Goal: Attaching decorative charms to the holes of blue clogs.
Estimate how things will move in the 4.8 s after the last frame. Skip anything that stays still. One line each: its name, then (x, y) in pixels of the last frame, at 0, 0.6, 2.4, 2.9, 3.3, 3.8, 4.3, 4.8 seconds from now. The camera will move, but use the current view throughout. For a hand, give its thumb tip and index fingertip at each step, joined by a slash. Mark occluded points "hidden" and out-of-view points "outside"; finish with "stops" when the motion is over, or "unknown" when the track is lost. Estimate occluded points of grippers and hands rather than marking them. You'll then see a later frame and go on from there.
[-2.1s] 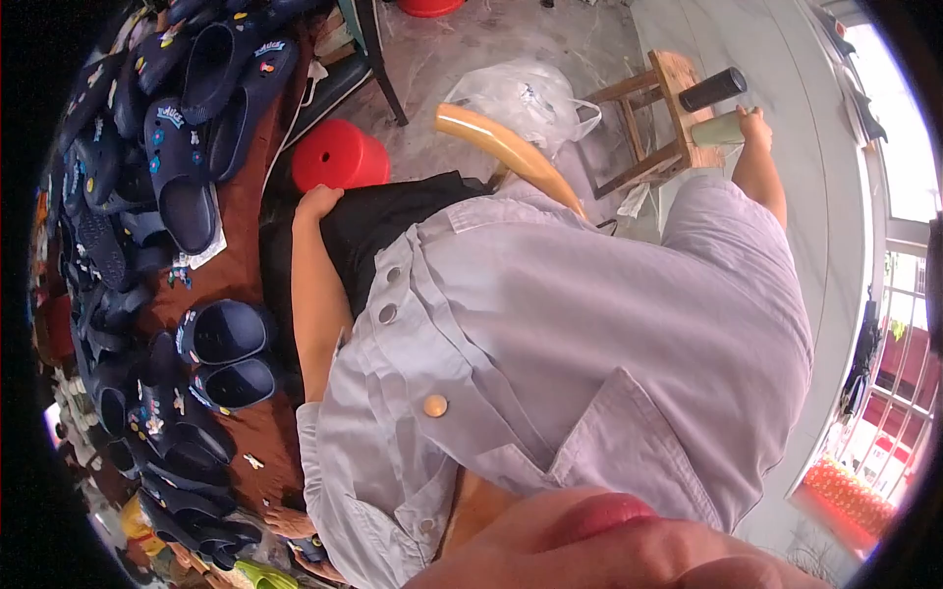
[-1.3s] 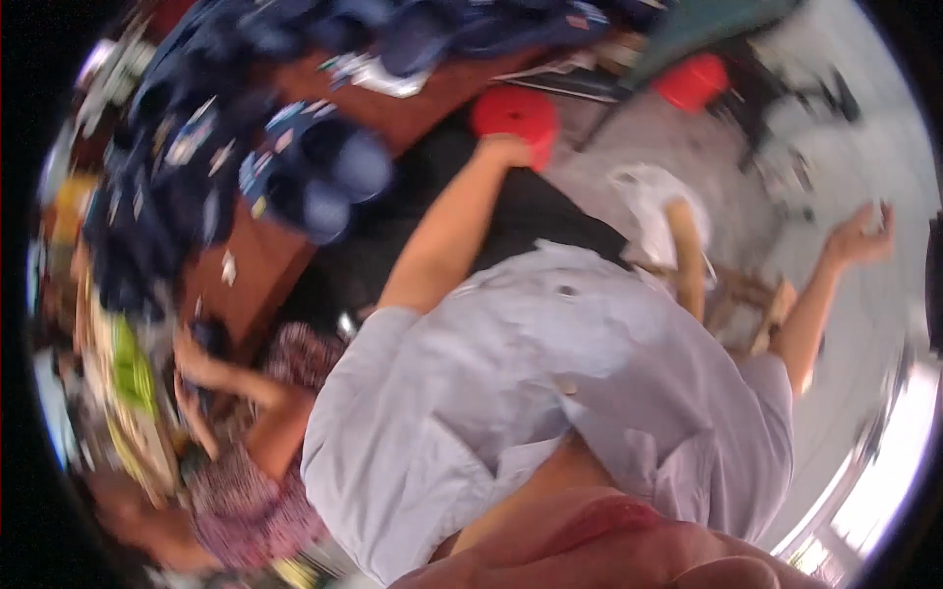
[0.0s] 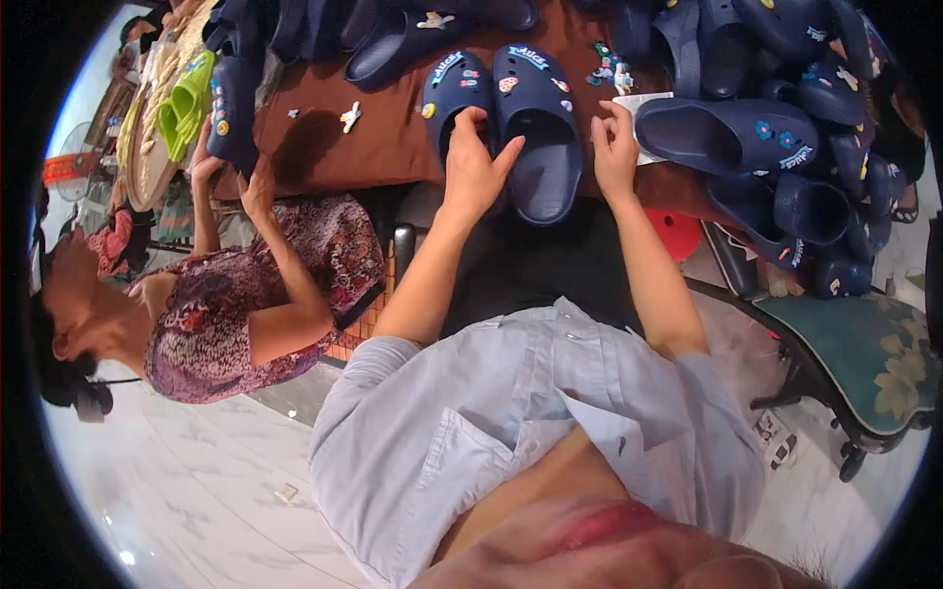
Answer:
navy clog with charms (left foot): (454, 100) (455, 108) (461, 110) (486, 83) (501, 94) (515, 113) outside outside
navy clog with charms (right foot): (538, 133) (538, 133) (542, 123) (568, 104) (595, 107) (621, 74) outside hidden
left hand: (518, 140)/(481, 111) (511, 146)/(498, 118) (507, 121)/(493, 94) (521, 105)/(506, 83) (537, 122)/(527, 91) (534, 152)/(526, 104) (505, 135)/(505, 112) (514, 141)/(511, 124)
right hand: (595, 121)/(600, 108) (589, 127)/(588, 121) (583, 194)/(590, 172) (542, 209)/(576, 173) (565, 198)/(592, 178) (601, 182)/(629, 171) (696, 6)/(730, 5) outside

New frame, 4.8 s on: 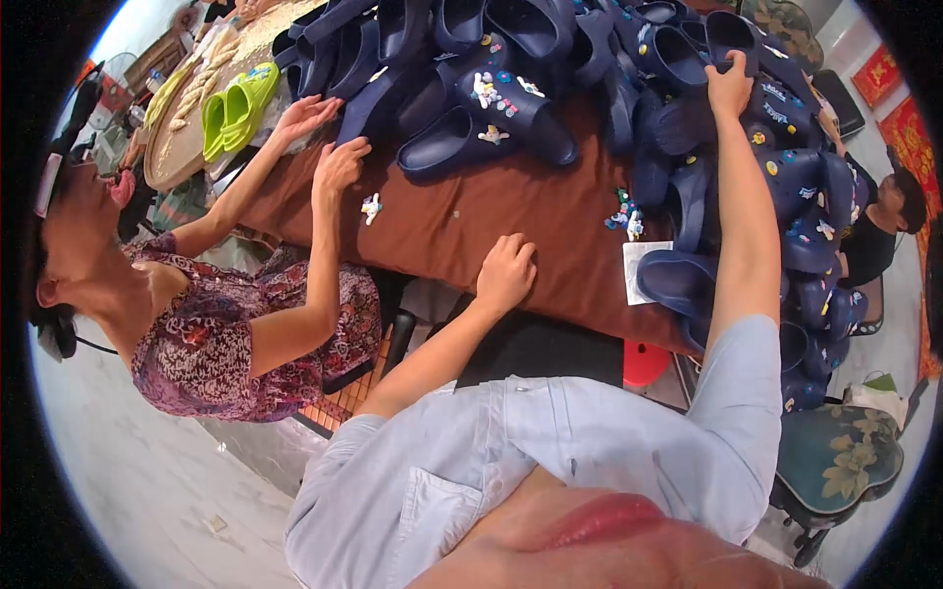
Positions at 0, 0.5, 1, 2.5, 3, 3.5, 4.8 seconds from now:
navy clog with charms (left foot): (670, 56) (668, 66) (658, 71) (658, 71) (658, 71) hidden hidden
navy clog with charms (right foot): (731, 41) (718, 52) (706, 61) (706, 61) (706, 61) hidden hidden
navy Alice clog (right foot): hidden (598, 38) (598, 38) (611, 187) (589, 253) (565, 265) (566, 267)
navy Alice clog (left foot): hidden hidden hidden outside (489, 190) (507, 244) (504, 233)
blue Alice name charm: hidden hidden hidden (609, 111) (592, 182) (579, 196) (580, 193)
blue Alice name charm: hidden hidden hidden hidden (512, 109) (513, 192) (512, 184)
left hand: (531, 265)/(533, 250) (532, 264)/(533, 249) (532, 264)/(534, 249) (485, 24)/(487, 20) (491, 277)/(505, 262) (521, 323)/(537, 306) (543, 263)/(554, 251)
right hand: (709, 66)/(729, 56) (702, 72)/(716, 68) (588, 50)/(606, 27) (622, 277)/(641, 244) (592, 324)/(614, 297) (562, 335)/(580, 309) (599, 235)/(601, 236)

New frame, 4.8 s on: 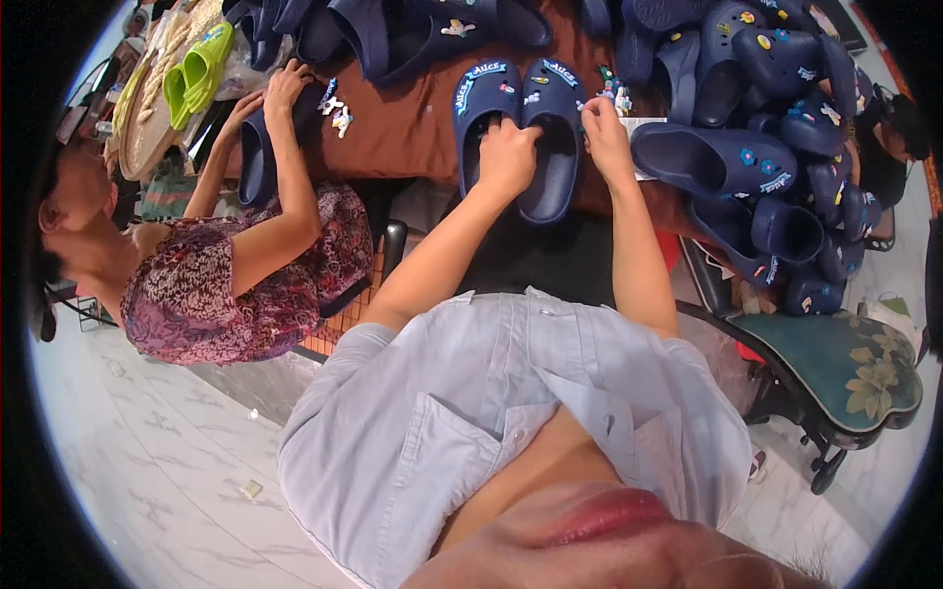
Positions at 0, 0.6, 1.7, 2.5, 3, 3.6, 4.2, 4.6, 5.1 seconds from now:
right hand: (584, 110)/(587, 112) (582, 120)/(586, 124) (580, 96)/(589, 92) (576, 72)/(594, 70) (554, 70)/(562, 67) (583, 62)/(592, 59) (534, 80)/(537, 77) (539, 76)/(541, 74) (563, 53)/(568, 55)

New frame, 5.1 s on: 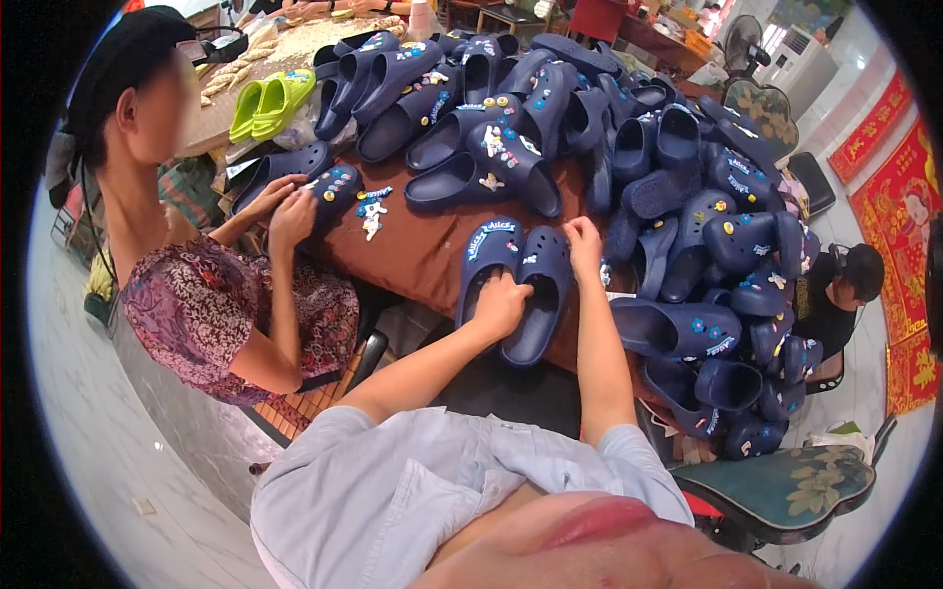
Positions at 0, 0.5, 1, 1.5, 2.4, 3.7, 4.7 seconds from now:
navy Alice clog (right foot): (539, 294) (540, 296) (537, 310) (538, 310) (536, 313) (541, 296) (533, 322)
right hand: (565, 225)/(568, 228) (584, 256)/(591, 246) (520, 259)/(528, 250) (525, 254)/(534, 251) (522, 243)/(522, 232) (581, 252)/(585, 249) (499, 231)/(505, 220)

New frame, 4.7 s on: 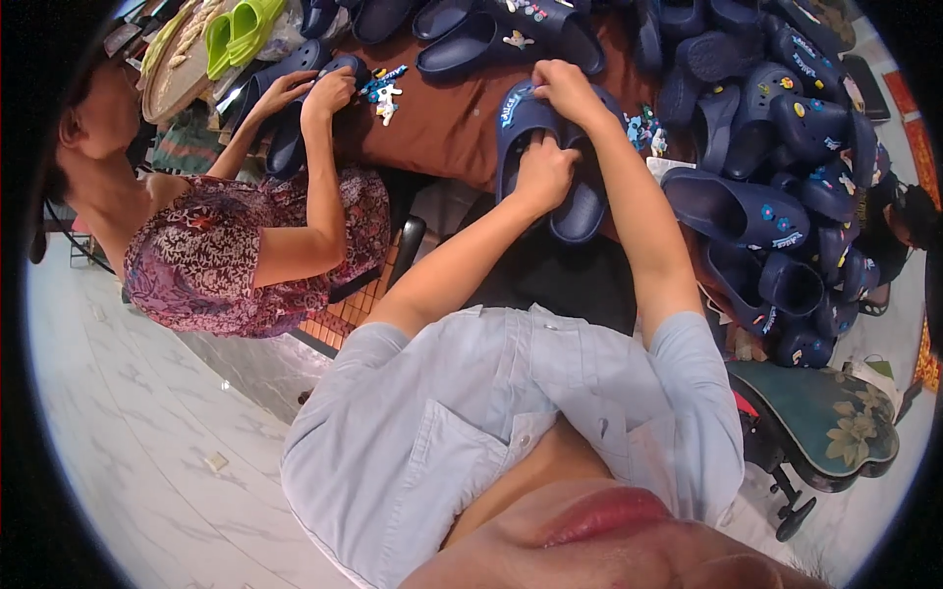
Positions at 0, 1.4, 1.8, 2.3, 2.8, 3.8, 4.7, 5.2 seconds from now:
navy Alice clog (right foot): (584, 191) (585, 188) (589, 167) (588, 164) (566, 156) stops
navy Alice clog (left foot): (523, 133) (519, 141) (516, 145) (528, 129) (507, 121) stops
left hand: (570, 167)/(576, 160) (570, 167)/(576, 154) (570, 163)/(573, 144) (567, 162)/(575, 156) (546, 153)/(553, 145) (548, 151)/(555, 139) (547, 152)/(553, 139) (544, 159)/(552, 146)
right hand: (535, 93)/(541, 80) (507, 121)/(500, 110) (503, 119)/(507, 106) (642, 127)/(650, 118) (611, 175)/(612, 164) (603, 177)/(604, 168) (602, 179)/(603, 170) (601, 186)/(601, 176)

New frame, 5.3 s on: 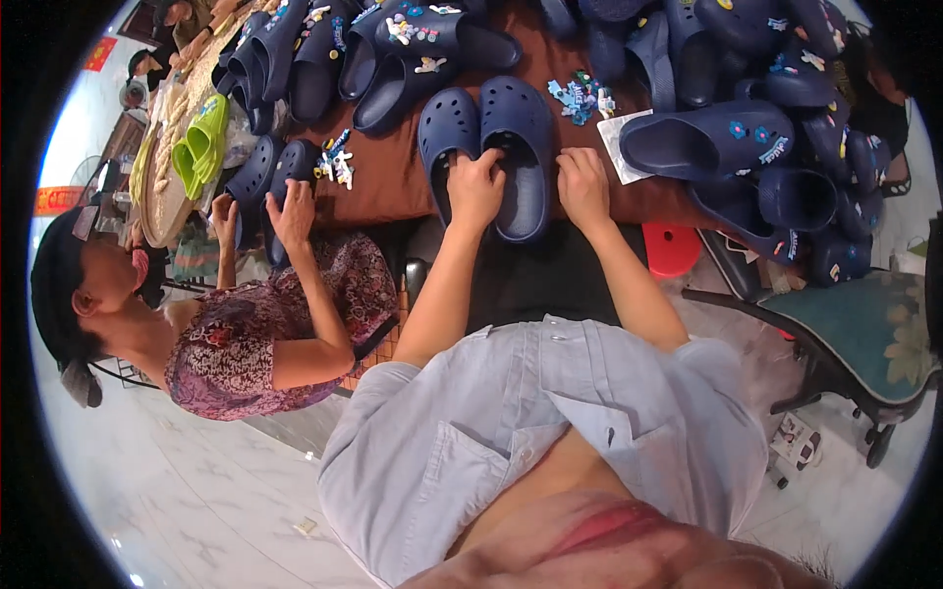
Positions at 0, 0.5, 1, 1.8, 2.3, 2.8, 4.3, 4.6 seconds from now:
navy Alice clog (right foot): (519, 156) (518, 156) (519, 157) (522, 159) (521, 161) (522, 157) (517, 137) (520, 140)
navy Alice clog (left foot): (448, 144) (450, 145) (452, 149) (454, 150) (452, 147) (452, 146) (458, 172) (458, 172)
blue Alice name charm: hidden hidden (555, 75) (513, 89) stops
blue Alice name charm: hidden hidden hidden hidden hidden hidden (426, 101) (446, 96)
left hand: (496, 168)/(499, 153) (499, 170)/(502, 155) (501, 170)/(502, 154) (503, 171)/(506, 155) (501, 170)/(508, 155) (500, 168)/(506, 153) (426, 106)/(423, 99) (442, 104)/(439, 94)
right hand: (564, 172)/(560, 161) (563, 106)/(563, 95) (560, 82)/(568, 76) (509, 84)/(516, 79) (512, 87)/(523, 82) (577, 93)/(587, 83) (473, 201)/(472, 172) (477, 202)/(478, 176)

